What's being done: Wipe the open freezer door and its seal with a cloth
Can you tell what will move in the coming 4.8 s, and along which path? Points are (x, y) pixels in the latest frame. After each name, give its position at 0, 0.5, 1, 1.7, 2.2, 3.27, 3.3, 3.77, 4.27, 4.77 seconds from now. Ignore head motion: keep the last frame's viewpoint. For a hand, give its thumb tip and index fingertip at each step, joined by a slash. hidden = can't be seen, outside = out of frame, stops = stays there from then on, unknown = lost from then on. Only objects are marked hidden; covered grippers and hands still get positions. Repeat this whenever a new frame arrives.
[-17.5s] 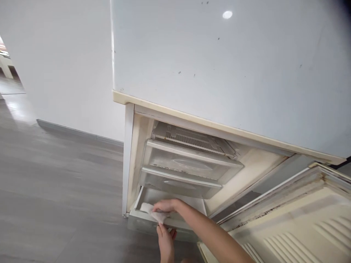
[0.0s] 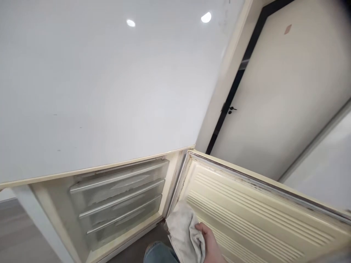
white cleaning cloth: hidden (230, 222) (206, 168) (285, 199) (300, 213) (286, 212) (272, 204) (196, 184) (312, 244) (197, 194)

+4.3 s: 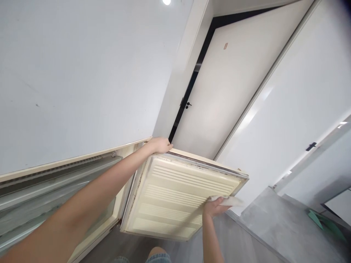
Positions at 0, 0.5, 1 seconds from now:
white cleaning cloth: (228, 201) (154, 187) (194, 200)
right hand: (218, 198)/(235, 200) (140, 189)/(149, 178) (184, 201)/(197, 196)

